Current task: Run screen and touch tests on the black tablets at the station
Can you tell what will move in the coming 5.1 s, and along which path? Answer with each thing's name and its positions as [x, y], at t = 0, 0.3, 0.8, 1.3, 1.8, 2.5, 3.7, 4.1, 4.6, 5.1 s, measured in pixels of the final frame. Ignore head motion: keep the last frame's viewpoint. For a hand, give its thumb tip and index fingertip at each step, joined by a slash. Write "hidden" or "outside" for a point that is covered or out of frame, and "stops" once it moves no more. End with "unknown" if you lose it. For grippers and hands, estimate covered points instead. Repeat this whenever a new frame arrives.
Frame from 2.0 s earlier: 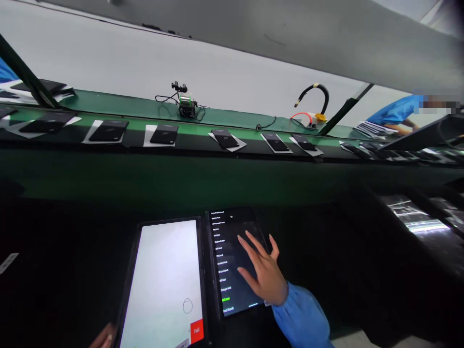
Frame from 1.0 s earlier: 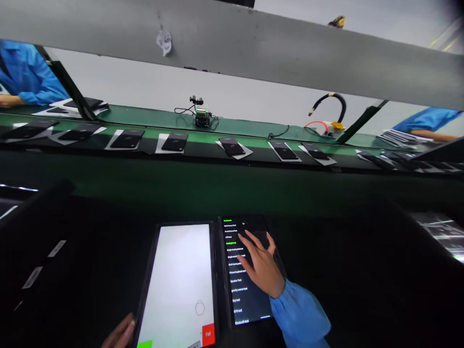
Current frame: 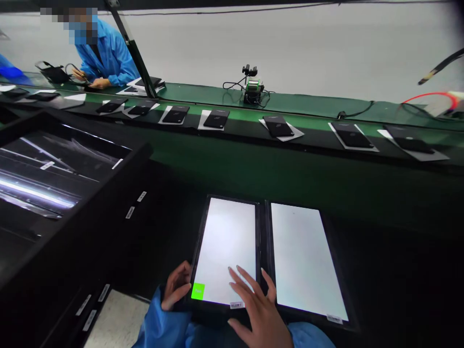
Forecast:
clear protective film: [227, 251] [227, 251] [224, 251] [225, 246] [263, 201] [263, 198] [230, 228] [230, 223] [229, 226] [226, 250]
right hand: [231, 314]/[228, 288] [219, 315]/[229, 297] [219, 305]/[228, 304] [231, 280]/[239, 285] [316, 211]/[319, 217] [307, 200]/[309, 204] [242, 275]/[242, 233] [244, 272]/[241, 231] [244, 273]/[237, 232] outside/[238, 337]

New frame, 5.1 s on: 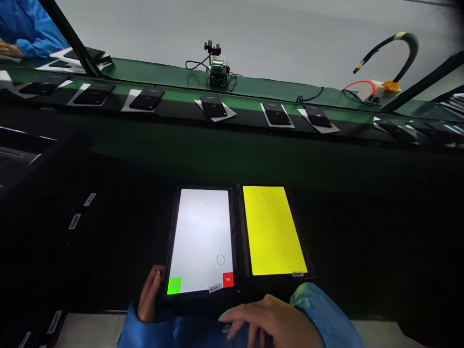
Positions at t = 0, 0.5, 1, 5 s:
left hand: [161, 268]/[168, 273] [169, 276]/[169, 272] [169, 277]/[171, 270] unknown
right hand: outside/[216, 318] [248, 304]/[242, 309] [246, 298]/[241, 302] outside

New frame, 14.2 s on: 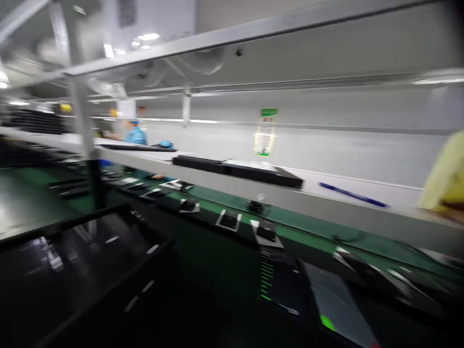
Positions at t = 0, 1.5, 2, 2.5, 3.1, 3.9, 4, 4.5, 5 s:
black two-slot tray: [80, 266] hidden outside outside stops

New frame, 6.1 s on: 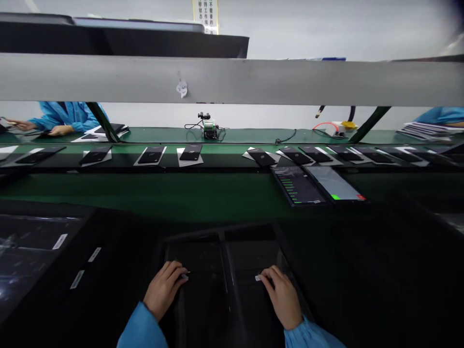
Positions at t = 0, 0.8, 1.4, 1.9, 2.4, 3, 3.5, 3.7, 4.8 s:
left hand: [185, 277]/[187, 272] [185, 278]/[185, 270] [185, 273]/[185, 271] [177, 278]/[177, 274] [177, 278]/[176, 275] [177, 277]/[176, 275] [177, 278]/[177, 275] [176, 277]/[176, 276] [180, 277]/[181, 271]

